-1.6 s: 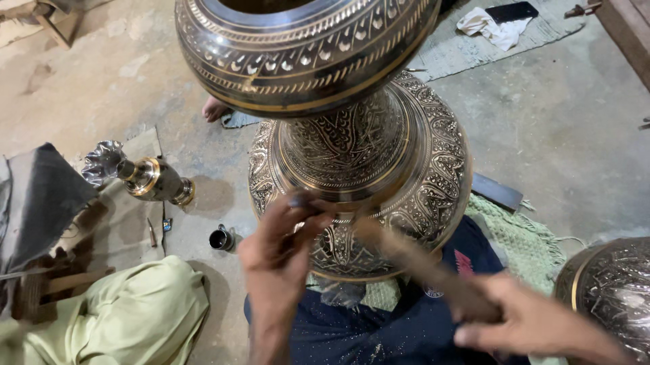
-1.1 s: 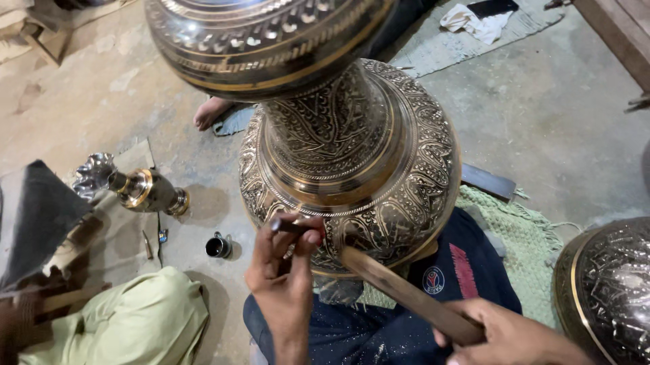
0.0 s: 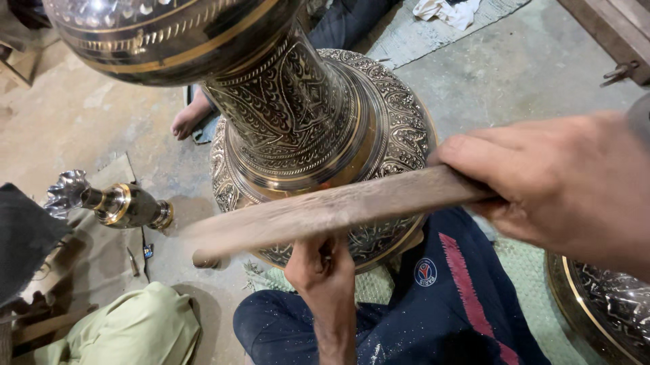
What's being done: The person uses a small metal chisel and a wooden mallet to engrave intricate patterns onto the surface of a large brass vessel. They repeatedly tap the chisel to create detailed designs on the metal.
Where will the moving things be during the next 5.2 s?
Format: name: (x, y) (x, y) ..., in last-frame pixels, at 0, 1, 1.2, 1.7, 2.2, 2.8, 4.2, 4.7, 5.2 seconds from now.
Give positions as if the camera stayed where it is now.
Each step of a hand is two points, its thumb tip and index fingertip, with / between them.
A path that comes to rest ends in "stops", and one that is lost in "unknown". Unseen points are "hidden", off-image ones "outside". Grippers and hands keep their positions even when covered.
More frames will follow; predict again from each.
wooden mallet stick: (340, 208) (311, 257) (299, 269) (306, 267) (334, 240) (317, 246) (325, 260) (338, 232) (340, 277)
small metal chisel: (326, 253) (324, 226) (322, 226) (325, 227) (333, 270) (345, 271) hidden hidden (335, 240)
left hand: (340, 228)/(330, 219) (356, 235)/(330, 214) (361, 239)/(322, 217) (361, 237)/(324, 213) (341, 241)/(332, 218) (352, 234)/(337, 217) (359, 238)/(331, 226) (349, 237)/(336, 227) (352, 247)/(340, 222)
right hand: (453, 204)/(443, 175) (399, 203)/(392, 171) (418, 202)/(406, 172) (424, 209)/(419, 178) (410, 189)/(422, 170) (456, 242)/(449, 202) (427, 219)/(427, 200) (445, 241)/(441, 203) (453, 229)/(464, 216)

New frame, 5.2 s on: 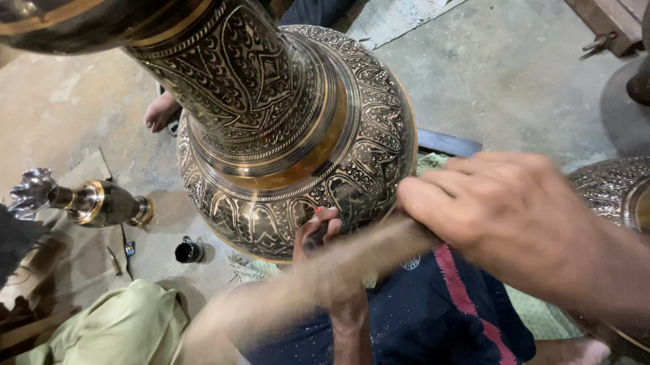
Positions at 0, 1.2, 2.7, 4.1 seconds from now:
wooden mallet stick: (320, 276) (332, 290) (456, 179) (363, 219)
small metal chisel: (316, 236) (320, 234) (331, 206) hidden
left hand: (333, 243)/(320, 216) (351, 234)/(325, 213) (331, 213)/(329, 190) (326, 221)/(332, 234)
right hand: (437, 217)/(448, 202) (419, 197)/(423, 186) (494, 248)/(499, 198) (461, 228)/(454, 194)

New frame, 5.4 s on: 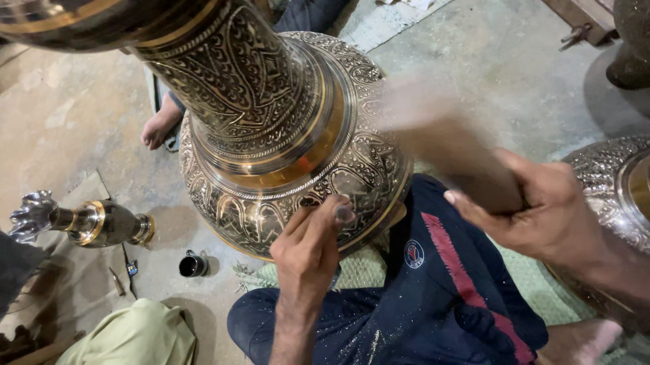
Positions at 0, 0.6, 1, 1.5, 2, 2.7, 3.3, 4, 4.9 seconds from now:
wooden mallet stick: (462, 157) (412, 174) (427, 204) (415, 204) (409, 207) (399, 222) (391, 230) (388, 218) (436, 189)
small metal chisel: (343, 214) (357, 208) (351, 206) hidden hidden hidden hidden hidden (203, 271)
left hand: (334, 215)/(337, 194) (337, 219)/(353, 194) (328, 225)/(344, 200) (331, 231)/(342, 215) (331, 232)/(348, 214) (333, 220)/(342, 206) (344, 233)/(337, 220) (337, 232)/(338, 213) (236, 262)/(214, 260)
right hand: (431, 219)/(428, 196) (455, 224)/(456, 194) (449, 238)/(443, 210) (456, 218)/(453, 205) (469, 213)/(462, 194) (469, 238)/(465, 212) (460, 238)/(459, 217) (454, 230)/(450, 211) (453, 215)/(449, 196)

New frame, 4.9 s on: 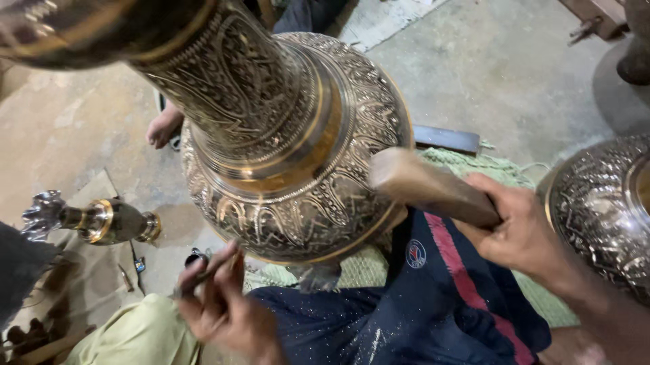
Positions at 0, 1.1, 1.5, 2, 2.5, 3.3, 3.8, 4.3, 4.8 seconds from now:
wooden mallet stick: (437, 190) (432, 144) (298, 223) (286, 219) (277, 215) (285, 220) (269, 226) (248, 238) (235, 255)
small metal chisel: (203, 274) (281, 239) (302, 266) hidden hidden hidden hidden hidden hidden
left hand: (236, 265)/(214, 263) (303, 226)/(286, 218) (310, 240)/(302, 231) (323, 233)/(306, 223) (310, 230)/(286, 218) (310, 230)/(277, 215) (308, 238)/(302, 238) (317, 223)/(290, 218) (303, 237)/(293, 219)
right hand: (454, 217)/(450, 196) (509, 177)/(490, 142) (406, 182)/(360, 139) (345, 185)/(311, 161) (323, 176)/(310, 154) (332, 176)/(317, 156) (361, 159)/(339, 139) (297, 180)/(300, 158) (295, 178)/(290, 153)

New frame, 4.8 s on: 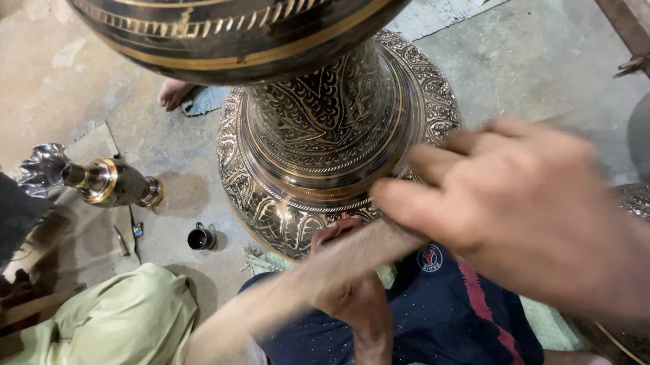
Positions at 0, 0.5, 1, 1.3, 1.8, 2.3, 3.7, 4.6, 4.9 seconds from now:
wooden mallet stick: (320, 276) (323, 277) (344, 300) (342, 239) (315, 297) (323, 309) (389, 212) (501, 230) (463, 237)
small metal chisel: hidden hidden (328, 245) (345, 272) (326, 247) (332, 247) hidden (391, 232) (382, 231)
left hand: (350, 246)/(340, 225) (345, 246)/(333, 223) (359, 248)/(345, 234) (345, 245)/(342, 247) (364, 241)/(333, 226) (364, 247)/(342, 228) (298, 233)/(283, 220) (366, 240)/(394, 219) (369, 241)/(394, 221)
right hand: (392, 206)/(390, 179) (424, 215)/(424, 190) (438, 219)/(414, 181) (435, 200)/(435, 171) (431, 221)/(420, 200) (395, 229)/(381, 195) (488, 244)/(482, 197) (508, 303)/(521, 259) (487, 288)/(500, 256)

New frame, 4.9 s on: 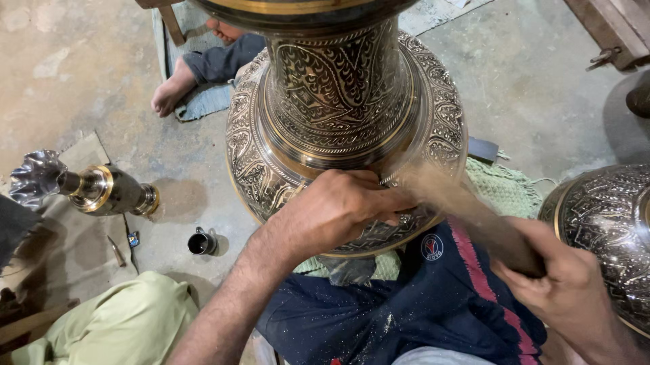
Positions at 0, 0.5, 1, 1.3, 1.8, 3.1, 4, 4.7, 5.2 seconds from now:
wooden mallet stick: (472, 218) (523, 225) (482, 235) (521, 242) (474, 232) (461, 199) (461, 195) (537, 188) (469, 194)
small metal chisel: (408, 208) (417, 205) (412, 209) (419, 215) hidden hidden hidden (418, 193) hidden
left hand: (396, 218)/(419, 198) (397, 222)/(423, 196) (386, 222)/(407, 212) (381, 220)/(409, 208) (386, 229)/(404, 210) (380, 209)/(402, 192) (387, 211)/(404, 189) (380, 203)/(413, 178) (380, 204)/(413, 182)
right hand: (497, 263)/(508, 232) (494, 259)/(503, 244) (502, 270)/(500, 247) (511, 255)/(511, 243) (506, 268)/(517, 245) (496, 239)/(500, 200) (506, 232)/(511, 204) (483, 218)/(490, 197) (492, 224)/(503, 210)

